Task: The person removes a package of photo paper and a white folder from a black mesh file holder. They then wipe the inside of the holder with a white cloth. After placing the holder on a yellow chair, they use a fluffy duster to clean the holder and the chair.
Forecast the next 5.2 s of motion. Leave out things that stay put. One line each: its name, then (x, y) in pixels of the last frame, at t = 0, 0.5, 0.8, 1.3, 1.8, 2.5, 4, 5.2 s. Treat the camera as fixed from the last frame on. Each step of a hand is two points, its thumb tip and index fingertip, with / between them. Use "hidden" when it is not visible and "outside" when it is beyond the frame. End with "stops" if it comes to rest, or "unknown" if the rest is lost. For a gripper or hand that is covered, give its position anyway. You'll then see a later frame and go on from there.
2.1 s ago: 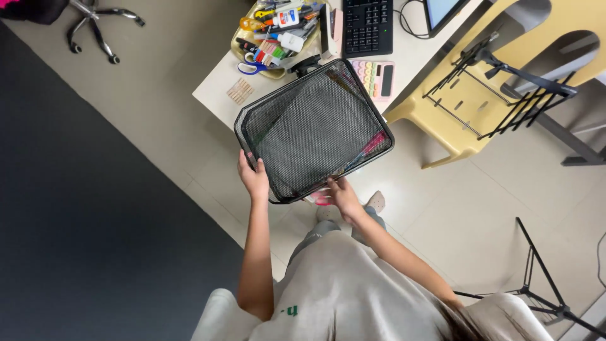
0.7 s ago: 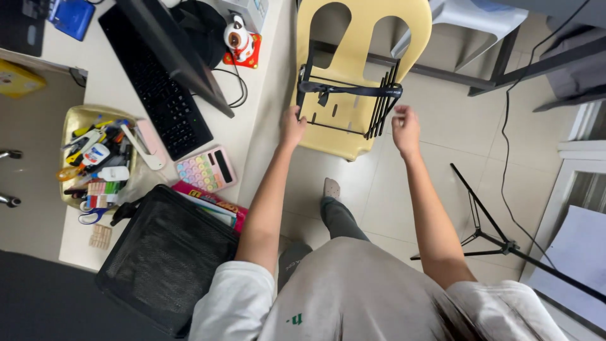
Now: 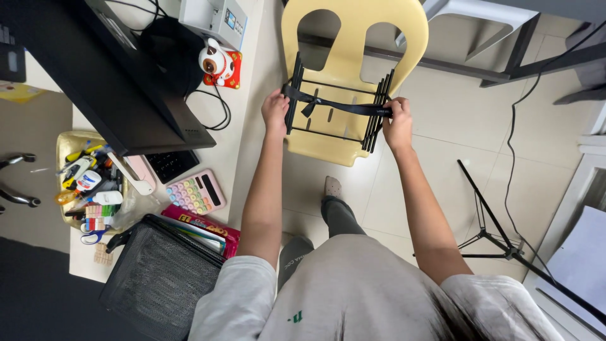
left hand: (283, 97)/(280, 89) (292, 107)/(292, 86) (289, 138)/(275, 117) (200, 261)/(195, 248) outside outside outside outside
right hand: (388, 116)/(387, 105) (383, 119)/(389, 98) (360, 141)/(366, 117) (218, 243)/(204, 230) outside/(110, 338) outside outside outside

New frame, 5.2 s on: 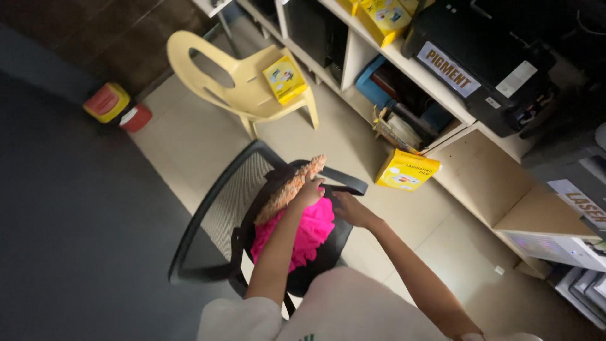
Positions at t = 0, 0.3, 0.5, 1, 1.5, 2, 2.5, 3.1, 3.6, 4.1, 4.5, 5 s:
orange and white fluffy duster: (289, 190) (291, 190) (292, 188) (328, 184) (449, 256) outside outside outside outside outside outside outside
left hand: (325, 190)/(324, 178) (325, 185)/(326, 172) (320, 179)/(324, 167) (345, 192)/(341, 183) (473, 280)/(459, 271) outside outside outside outside outside outside outside
right hand: (335, 211)/(333, 192) (335, 207)/(335, 188) (335, 207)/(336, 189) (345, 201)/(344, 187) (414, 256)/(423, 243) outside outside outside outside outside outside outside

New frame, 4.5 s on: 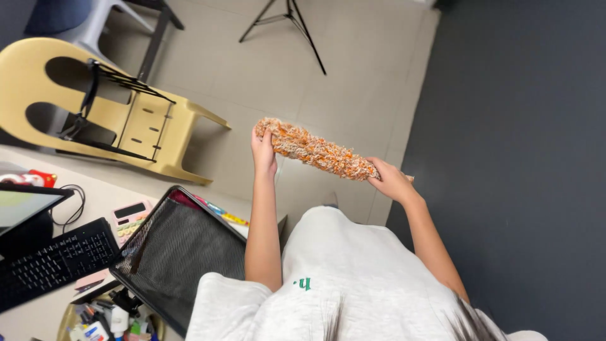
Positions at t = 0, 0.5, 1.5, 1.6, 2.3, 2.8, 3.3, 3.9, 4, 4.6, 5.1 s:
black wire file holder frame with strap: (116, 114) (116, 114) (116, 114) (198, 3) outside outside outside outside outside outside outside
orange and white fluffy duster: (317, 152) (331, 108) outside outside outside (251, 12) outside outside outside outside outside
left hand: (269, 127)/(264, 118) (274, 109)/(279, 103) (246, 21)/(247, 21) (247, 19)/(244, 21) (239, 20)/(244, 25) (244, 31)/(244, 30) (259, 37)/(261, 35) (252, 55)/(251, 53) (248, 55)/(246, 54) (231, 59)/(228, 56) (236, 59)/(233, 57)
right hand: (368, 176)/(365, 158) (385, 117)/(395, 115) (317, 1)/(322, 7) outside/(317, 5) outside outside outside outside outside outside outside

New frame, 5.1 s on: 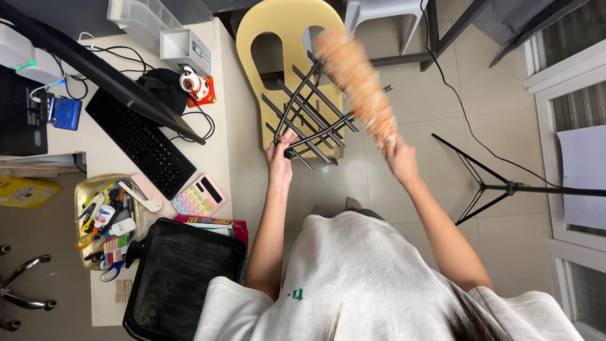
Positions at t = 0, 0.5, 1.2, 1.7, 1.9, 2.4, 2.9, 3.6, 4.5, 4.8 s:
black wire file holder frame with strap: (311, 114) (307, 116) (303, 157) (334, 144) (334, 145) (315, 139) (333, 143) (326, 113) (325, 114) (317, 139)
orange and white fluffy duster: (358, 87) (353, 94) (397, 97) (321, 87) (316, 77) (347, 69) (362, 106) (396, 97) (384, 111) (358, 127)
left hand: (285, 144)/(284, 143) (282, 146)/(281, 143) (319, 126)/(320, 127) (305, 120)/(315, 116) (338, 152)/(341, 140) (331, 125)/(341, 126) (329, 111)/(333, 114) (293, 116)/(302, 107) (293, 128)/(300, 119) (299, 122)/(305, 117)
right hand: (381, 147)/(385, 142) (382, 151)/(386, 141) (384, 157)/(382, 158) (327, 137)/(321, 136) (321, 117)/(317, 114) (347, 113)/(349, 95) (382, 169)/(385, 159) (397, 156)/(401, 155) (400, 164)/(404, 158) (384, 175)/(383, 173)

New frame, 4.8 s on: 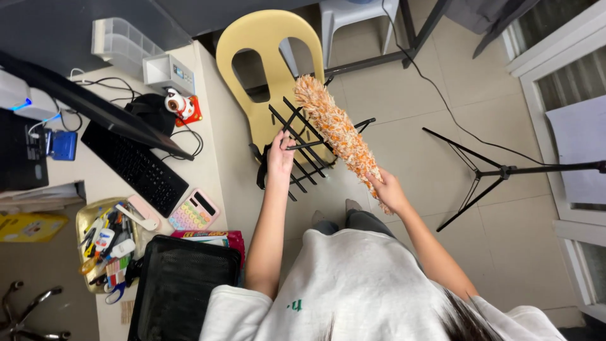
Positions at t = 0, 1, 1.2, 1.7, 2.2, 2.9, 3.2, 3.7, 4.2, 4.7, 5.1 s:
black wire file holder frame with strap: (301, 147) (309, 137) (322, 116) (300, 124) (304, 137) (300, 131) (293, 123) (283, 124) (294, 124) (306, 78) (299, 83)
orange and white fluffy duster: (337, 131) (347, 142) (316, 141) (379, 119) (398, 98) (373, 110) (382, 115) (330, 148) (312, 158) (273, 141) (275, 130)
left hand: (281, 132)/(286, 127) (270, 108)/(275, 108) (277, 113)/(282, 111) (282, 123)/(282, 119) (271, 135)/(276, 135) (231, 141)/(242, 145) (226, 133)/(240, 132) (267, 123)/(260, 126) (249, 130)/(239, 140) (235, 119)/(230, 119) (221, 123)/(215, 126)
right hand: (367, 175)/(367, 173) (378, 190)/(372, 191) (364, 189)/(358, 184) (382, 153)/(387, 152) (393, 157)/(391, 152) (384, 162)/(379, 162) (391, 157)/(386, 157) (375, 178)/(374, 173) (347, 186)/(347, 176) (324, 200)/(313, 176) (330, 175)/(323, 158)

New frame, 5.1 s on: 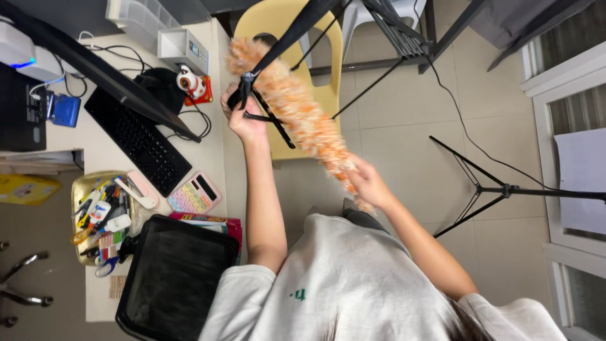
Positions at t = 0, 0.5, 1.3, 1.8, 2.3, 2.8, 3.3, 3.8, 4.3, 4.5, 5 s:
black wire file holder frame with strap: (327, 68) (338, 85) (307, 53) (340, 64) (353, 54) (353, 61) (324, 47) (319, 42) (327, 49) (333, 66) (316, 112)
orange and white fluffy duster: (295, 114) (299, 98) (329, 103) (325, 101) (289, 116) (301, 94) (336, 74) (348, 115) (335, 119) (334, 103) (343, 123)
left hand: (241, 100)/(234, 101) (234, 98)/(227, 104) (205, 99)/(193, 93) (238, 110)/(231, 110) (242, 109)/(237, 110) (248, 106)/(239, 105) (227, 90)/(218, 92) (238, 80)/(226, 86) (262, 63)/(247, 73) (285, 54)/(268, 70) (327, 60)/(314, 55)
right hand: (345, 168)/(341, 150) (356, 146)/(353, 137) (368, 167)/(362, 154) (352, 158)/(351, 147) (345, 176)/(344, 160) (344, 160)/(344, 143) (356, 133)/(357, 117) (363, 166)/(361, 156) (362, 159)/(360, 149) (358, 148)/(360, 137) (368, 151)/(372, 139)

